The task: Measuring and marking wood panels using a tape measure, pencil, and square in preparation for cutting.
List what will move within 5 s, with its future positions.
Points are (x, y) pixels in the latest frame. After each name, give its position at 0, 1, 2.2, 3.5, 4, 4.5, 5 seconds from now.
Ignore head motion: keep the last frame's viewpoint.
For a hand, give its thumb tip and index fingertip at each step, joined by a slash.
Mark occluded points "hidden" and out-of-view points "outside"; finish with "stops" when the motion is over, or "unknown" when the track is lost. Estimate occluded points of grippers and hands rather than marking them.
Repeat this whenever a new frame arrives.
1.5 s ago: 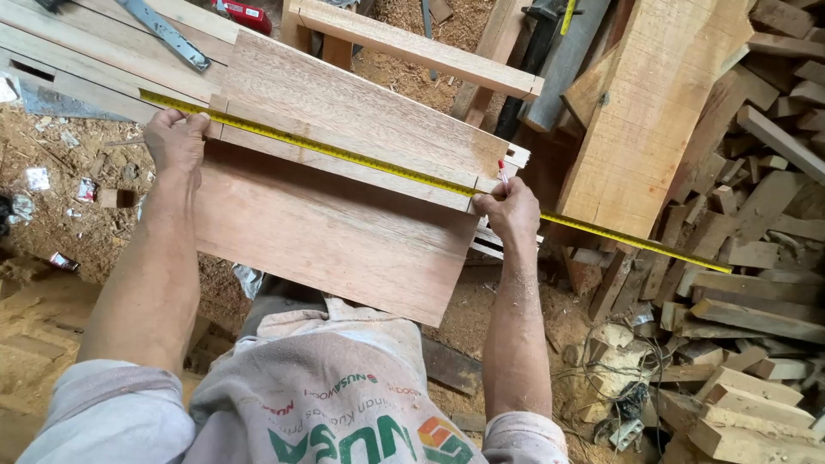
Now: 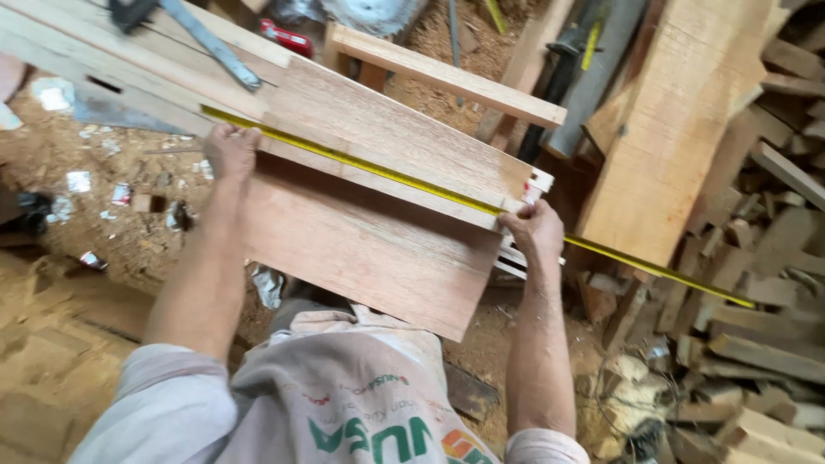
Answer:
yellow measuring tape blade: (477, 205) (461, 203) (444, 193) (491, 200) (534, 224) (497, 224) (479, 233)
red-capped pen: (526, 192) (523, 197) (527, 194) (555, 226) (561, 331) (533, 344) (539, 276)
narrow marked wooden strip: (380, 178) (380, 178) (380, 178) (391, 172) (400, 143) (409, 115) (417, 89)
left hand: (257, 131)/(244, 125) (263, 133)/(254, 132) (264, 136)/(256, 133) (367, 195)/(353, 139) unknown
right hand: (502, 221)/(518, 218) (500, 217)/(513, 219) (505, 220)/(518, 219) (525, 239)/(538, 241) (531, 322)/(535, 333) (505, 335)/(510, 345) (509, 281)/(518, 286)

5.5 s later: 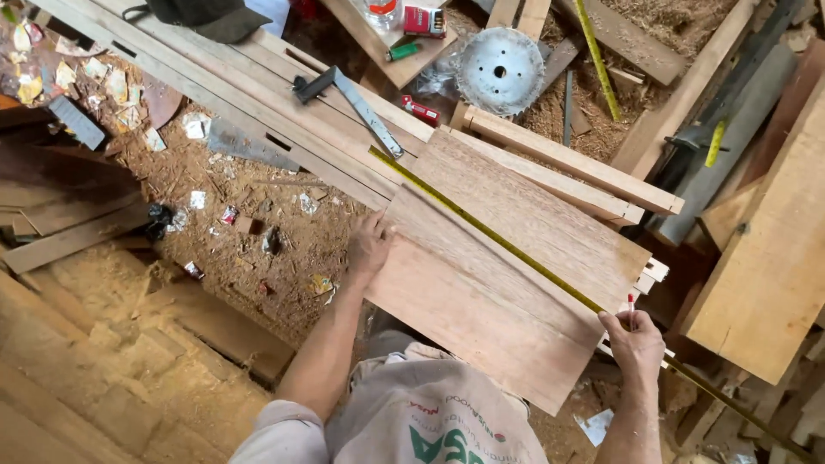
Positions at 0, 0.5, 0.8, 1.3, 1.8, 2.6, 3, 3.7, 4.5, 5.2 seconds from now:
yellow measuring tape blade: (580, 298) (565, 317) (561, 312) (556, 301) (609, 276) (623, 220) (613, 222) (588, 197) (594, 195) (593, 193)
red-capped pen: (632, 308) (613, 325) (613, 323) (612, 325) (664, 296) (676, 228) (671, 225) (667, 223) stops
wide wooden panel: (505, 268) (498, 259) (495, 252) (502, 250) (507, 259) (504, 245) (496, 245) (485, 238) (497, 231) (497, 231)
left hand: (395, 228)/(384, 211) (376, 240)/(376, 220) (388, 235)/(387, 208) (393, 221)/(389, 203) (411, 197)/(399, 176) (435, 126)/(413, 135) (432, 124)/(430, 131) (434, 115)/(430, 118) stops
right hand: (604, 314)/(614, 327) (582, 335)/(594, 338) (581, 331)/(592, 334) (575, 328)/(588, 332) (634, 299)/(646, 306) (650, 236)/(661, 243) (645, 235)/(656, 239) (642, 233)/(653, 237) stops

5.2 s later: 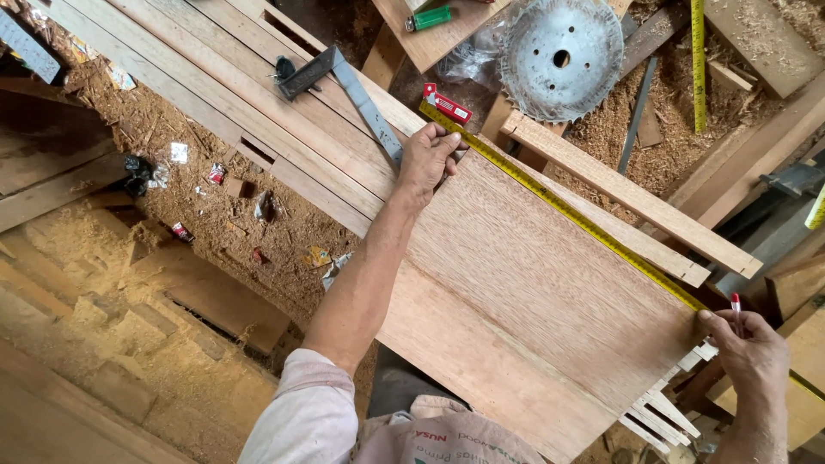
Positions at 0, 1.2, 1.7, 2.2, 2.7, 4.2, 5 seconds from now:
yellow measuring tape blade: (660, 277) (653, 277) (648, 270) (647, 267) (640, 269) (663, 277) (664, 274)
red-capped pen: (736, 311) (737, 309) (727, 299) (712, 297) (710, 298) (778, 383) (709, 353)
left hand: (459, 138)/(453, 141) (461, 136)/(456, 139) (460, 137)/(456, 133) (453, 130)/(446, 129) (473, 150)/(459, 133) (688, 290)/(681, 286) (693, 288)/(683, 285)
right hand: (703, 315)/(715, 316) (701, 311)/(713, 314) (693, 308)/(704, 306) (689, 305)/(698, 299) (690, 307)/(697, 300) (808, 370)/(742, 337) (700, 318)/(705, 321)

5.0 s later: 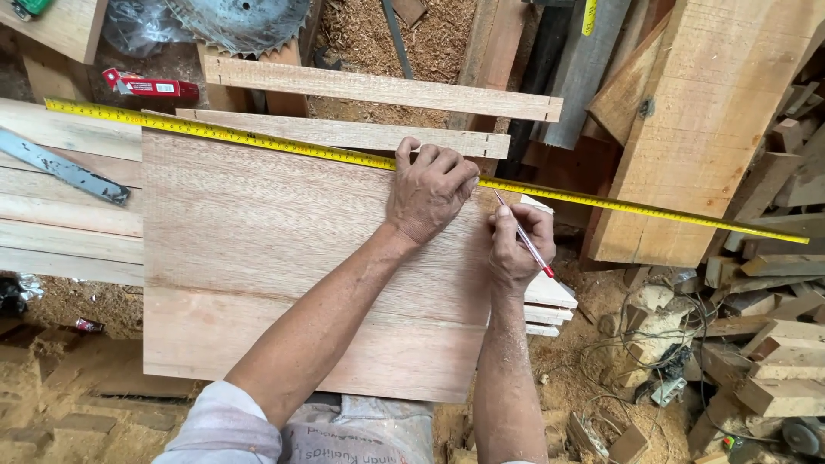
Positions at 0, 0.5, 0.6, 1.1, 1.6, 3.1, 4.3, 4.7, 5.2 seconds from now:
red-capped pen: (525, 236) (572, 226) (546, 219) (555, 229) (516, 239) stops
right hand: (502, 203)/(511, 204) (577, 207)/(546, 217) (590, 198)/(543, 202) (579, 215)/(532, 202) (495, 213)/(506, 210) (500, 204)/(505, 206) stops

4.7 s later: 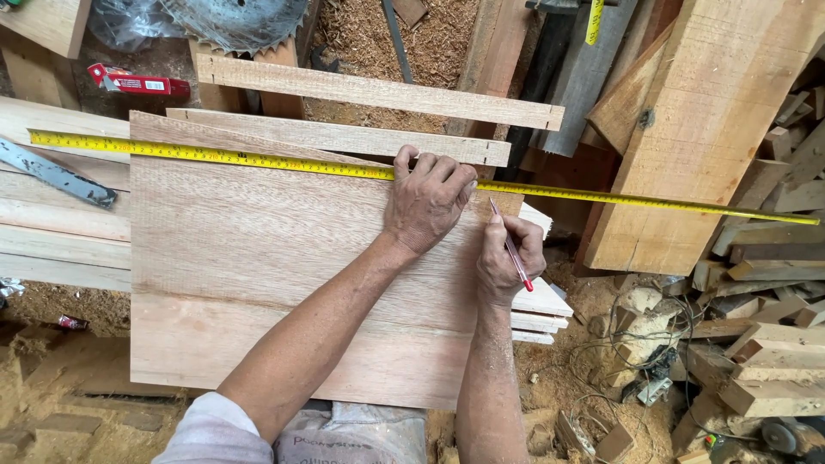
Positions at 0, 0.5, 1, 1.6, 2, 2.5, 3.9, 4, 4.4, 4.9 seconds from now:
yellow measuring tape blade: (436, 179) (435, 179) (429, 179) (433, 179) (409, 222) (397, 305) (329, 350) (333, 355) (357, 353) (357, 353)
red-capped pen: (511, 245) (512, 246) (511, 246) (531, 255) (564, 318) (417, 295) (367, 350) (370, 353) (455, 322) (516, 335)
metal try square: (28, 161) (28, 161) (28, 161) (28, 161) (28, 161) (28, 161) outside outside outside (444, 205)
left hand: (475, 181)/(468, 180) (475, 179)/(467, 180) (471, 177)/(465, 179) (474, 183)/(468, 182) (454, 228)/(442, 232) (380, 304)/(370, 300) unknown
right hand: (500, 214)/(505, 219) (500, 214)/(504, 219) (498, 213)/(504, 218) (512, 223)/(514, 228) (562, 285)/(544, 281) (408, 302)/(416, 286) (359, 363)/(372, 352) (361, 361)/(373, 350) (432, 326)/(439, 320) (489, 327)/(486, 324)

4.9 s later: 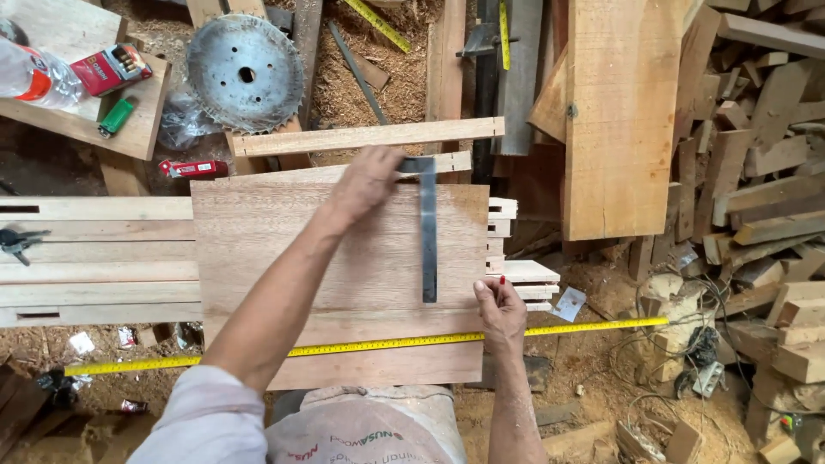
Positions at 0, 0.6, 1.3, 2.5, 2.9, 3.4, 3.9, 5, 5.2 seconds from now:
red-capped pen: (501, 285) (467, 266) (467, 264) (468, 266) (469, 266) (508, 251) (484, 211) (478, 223) (480, 217)
metal try square: (428, 206) (448, 209) stops
left hand: (396, 180)/(405, 160) (449, 215)/(436, 161) (451, 212)/(437, 157) (449, 210)/(436, 158) (450, 214)/(437, 158) (442, 230)/(434, 160) stops
right hand: (477, 283)/(476, 283) (449, 271)/(459, 264) (449, 268)/(459, 260) (450, 269)/(459, 261) (449, 269)/(459, 261) (493, 242)/(478, 250) (470, 202)/(478, 191) (469, 214)/(465, 205) (468, 213)/(466, 204)

